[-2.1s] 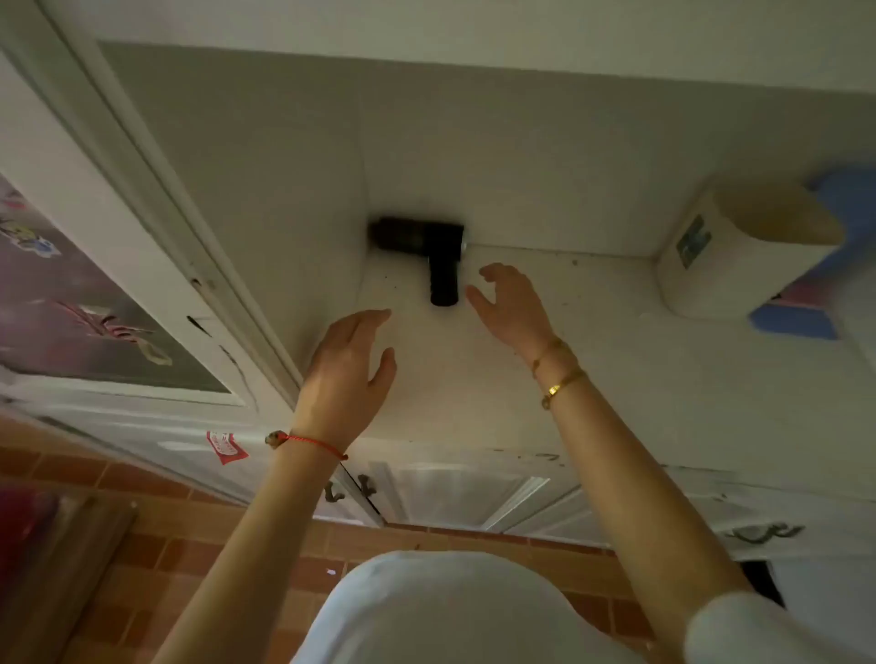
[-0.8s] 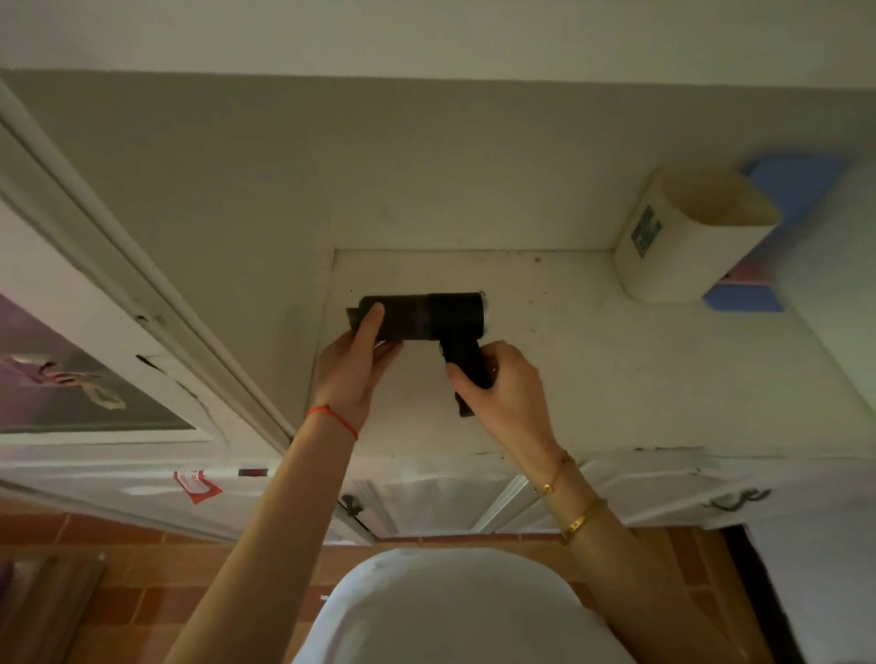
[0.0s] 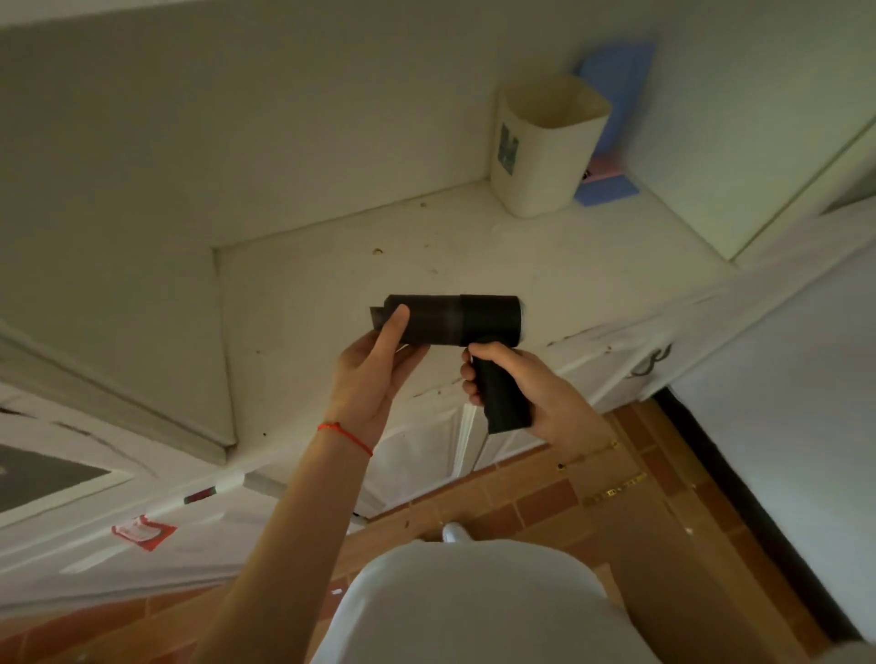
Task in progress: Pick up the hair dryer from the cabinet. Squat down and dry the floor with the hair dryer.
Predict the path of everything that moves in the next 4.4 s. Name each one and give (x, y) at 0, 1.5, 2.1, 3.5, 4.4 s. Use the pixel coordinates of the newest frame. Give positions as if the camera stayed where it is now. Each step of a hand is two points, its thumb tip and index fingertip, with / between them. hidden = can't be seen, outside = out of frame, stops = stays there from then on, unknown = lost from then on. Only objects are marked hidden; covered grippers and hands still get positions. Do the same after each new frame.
black handheld hair dryer: (472, 324) outside outside (747, 474) (705, 480)
left hand: (405, 315)/(414, 319) outside outside (721, 449)/(715, 451) (685, 457)/(682, 455)
right hand: (463, 353)/(463, 363) outside outside (731, 477)/(726, 480) (693, 481)/(689, 484)

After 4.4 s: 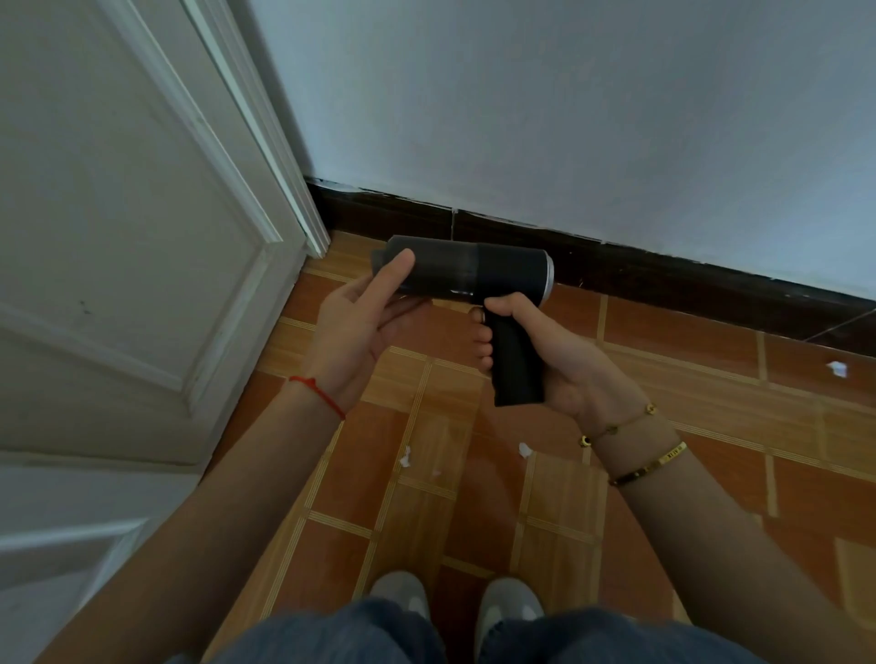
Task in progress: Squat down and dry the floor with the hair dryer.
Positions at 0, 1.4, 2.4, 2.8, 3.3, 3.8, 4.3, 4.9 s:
black handheld hair dryer: (487, 278) (436, 421) (449, 331) (417, 300) (365, 269) (320, 272) (385, 247) (438, 361)
left hand: (408, 264)/(413, 269) (357, 432)/(349, 400) (370, 393)/(362, 364) stops
right hand: (475, 307)/(474, 323) (432, 440)/(444, 438) (438, 348)/(453, 327) (405, 317)/(421, 304) (354, 288)/(369, 270) (313, 292)/(324, 281) (371, 263)/(393, 242) (432, 382)/(436, 363)

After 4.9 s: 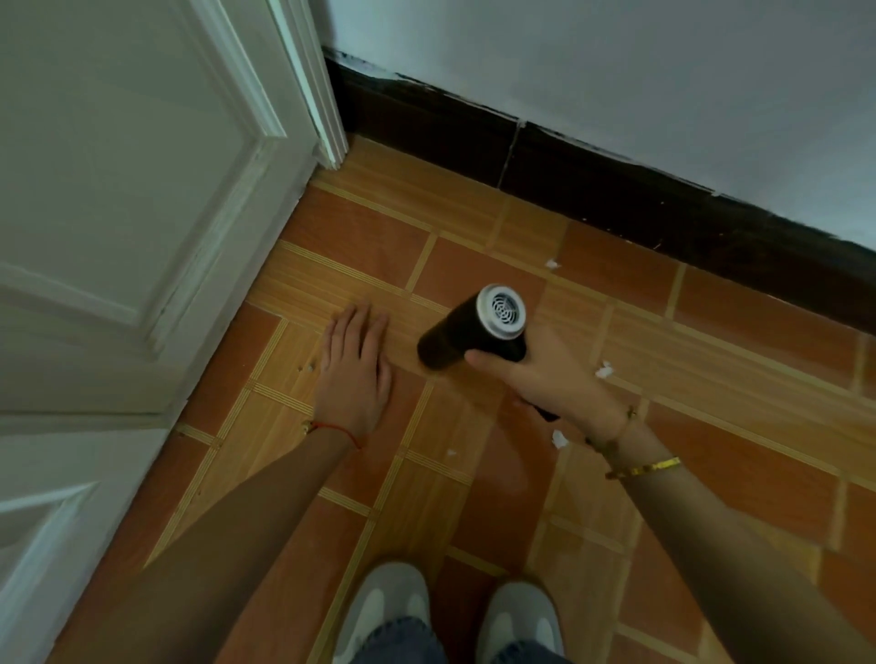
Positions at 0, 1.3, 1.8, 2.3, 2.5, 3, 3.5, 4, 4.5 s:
black handheld hair dryer: (478, 326) (585, 336) (606, 266) (632, 281) (671, 304) (703, 349) (697, 384) (645, 415) (670, 420)
left hand: (383, 350)/(377, 312) (455, 345)/(450, 303) (464, 344)/(454, 303) (464, 344)/(454, 301) (465, 345)/(453, 302) (471, 348)/(470, 314) (512, 371)/(515, 334) stops
right hand: (468, 353)/(473, 327) (568, 357)/(593, 336) (586, 277)/(621, 257) (610, 299)/(642, 275) (646, 321)/(683, 296) (680, 365)/(700, 354) (676, 400)/(689, 401) (634, 439)/(645, 418) (653, 442)/(674, 421)

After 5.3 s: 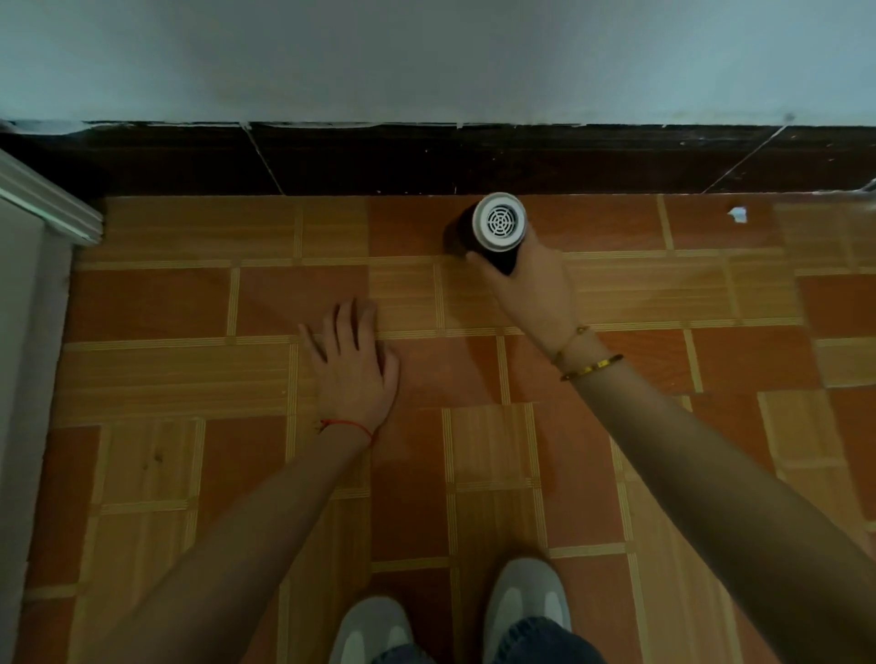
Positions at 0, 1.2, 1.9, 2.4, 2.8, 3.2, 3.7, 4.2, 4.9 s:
black handheld hair dryer: (489, 230) (481, 205) (468, 205) (424, 192) (498, 197) (481, 198) (548, 204) (568, 217) (612, 295)
left hand: (385, 346)/(367, 308) (385, 345)/(366, 308) (386, 345)/(367, 308) (385, 345)/(365, 306) (386, 343)/(367, 307) (387, 344)/(366, 308) (386, 344)/(366, 307) (389, 345)/(366, 310) (464, 340)/(455, 300)
right hand: (470, 250)/(503, 213) (467, 223)/(500, 182) (455, 220)/(486, 185) (411, 214)/(442, 178) (477, 217)/(513, 186) (466, 218)/(499, 186) (524, 224)/(559, 196) (547, 238)/(583, 206) (596, 316)/(625, 285)

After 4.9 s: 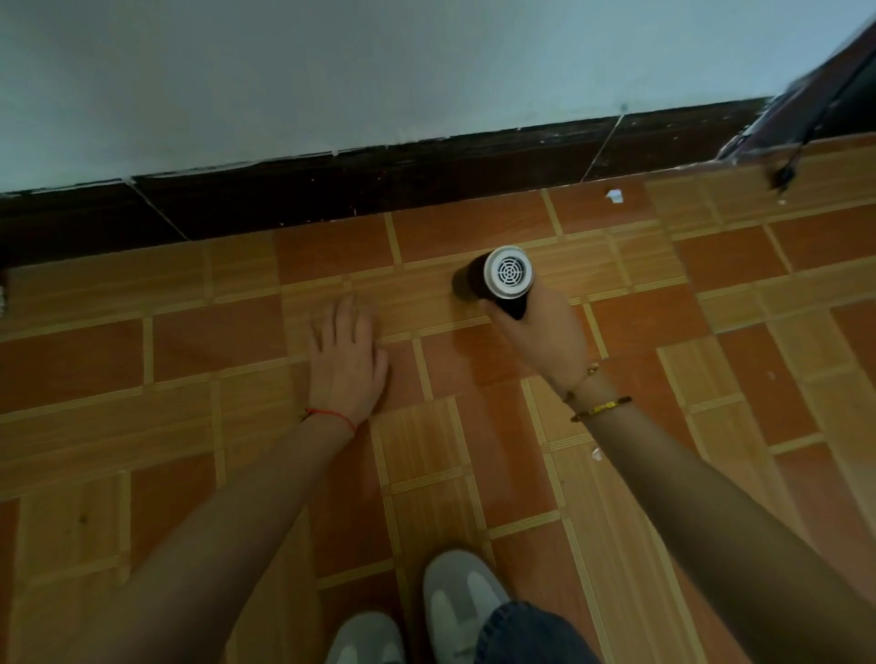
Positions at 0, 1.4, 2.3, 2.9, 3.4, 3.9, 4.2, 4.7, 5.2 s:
black handheld hair dryer: (495, 279) (642, 190) (628, 198) (604, 179) (613, 180) (612, 237) (590, 288) (544, 316) (549, 296)
left hand: (376, 345)/(363, 310) (507, 290)/(498, 256) (509, 288)/(500, 257) (509, 287)/(500, 257) (510, 287)/(500, 259) (506, 292)/(494, 263) (480, 333)/(472, 307) (439, 364)/(430, 331) (437, 364)/(433, 330)
right hand: (483, 300)/(508, 268) (624, 195)/(648, 199) (612, 208)/(631, 212) (589, 191)/(610, 183) (596, 190)/(618, 185) (599, 255)/(614, 237) (580, 307)/(595, 285) (534, 335)/(556, 288) (535, 315)/(553, 291)

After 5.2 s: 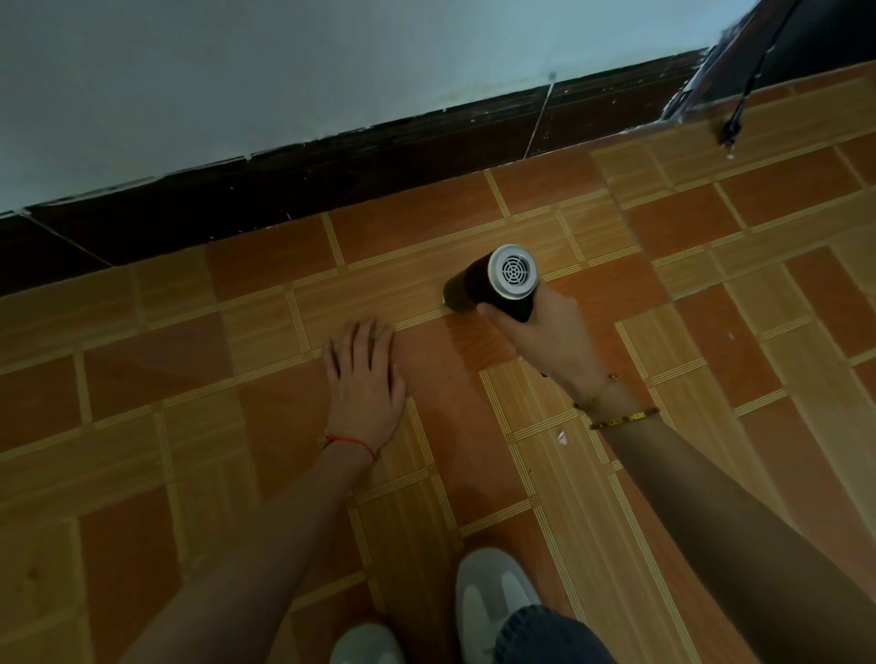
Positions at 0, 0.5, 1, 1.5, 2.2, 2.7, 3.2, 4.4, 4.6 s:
black handheld hair dryer: (494, 283) (477, 305) (576, 360) (644, 436) (616, 460) (591, 464) (619, 426) (631, 405) (604, 425)
left hand: (393, 364)/(385, 329) (396, 364)/(384, 328) (410, 376)/(407, 339) (501, 409)/(502, 366) (501, 406)/(505, 366) (495, 402)/(496, 366) (486, 403)/(489, 364) stops
right hand: (480, 305)/(500, 277) (471, 328)/(487, 290) (563, 382)/(587, 349) (628, 458)/(652, 443) (605, 487)/(624, 462) (581, 490)/(599, 457) (602, 448)/(637, 407) (614, 421)/(652, 386) (592, 437)/(621, 405)

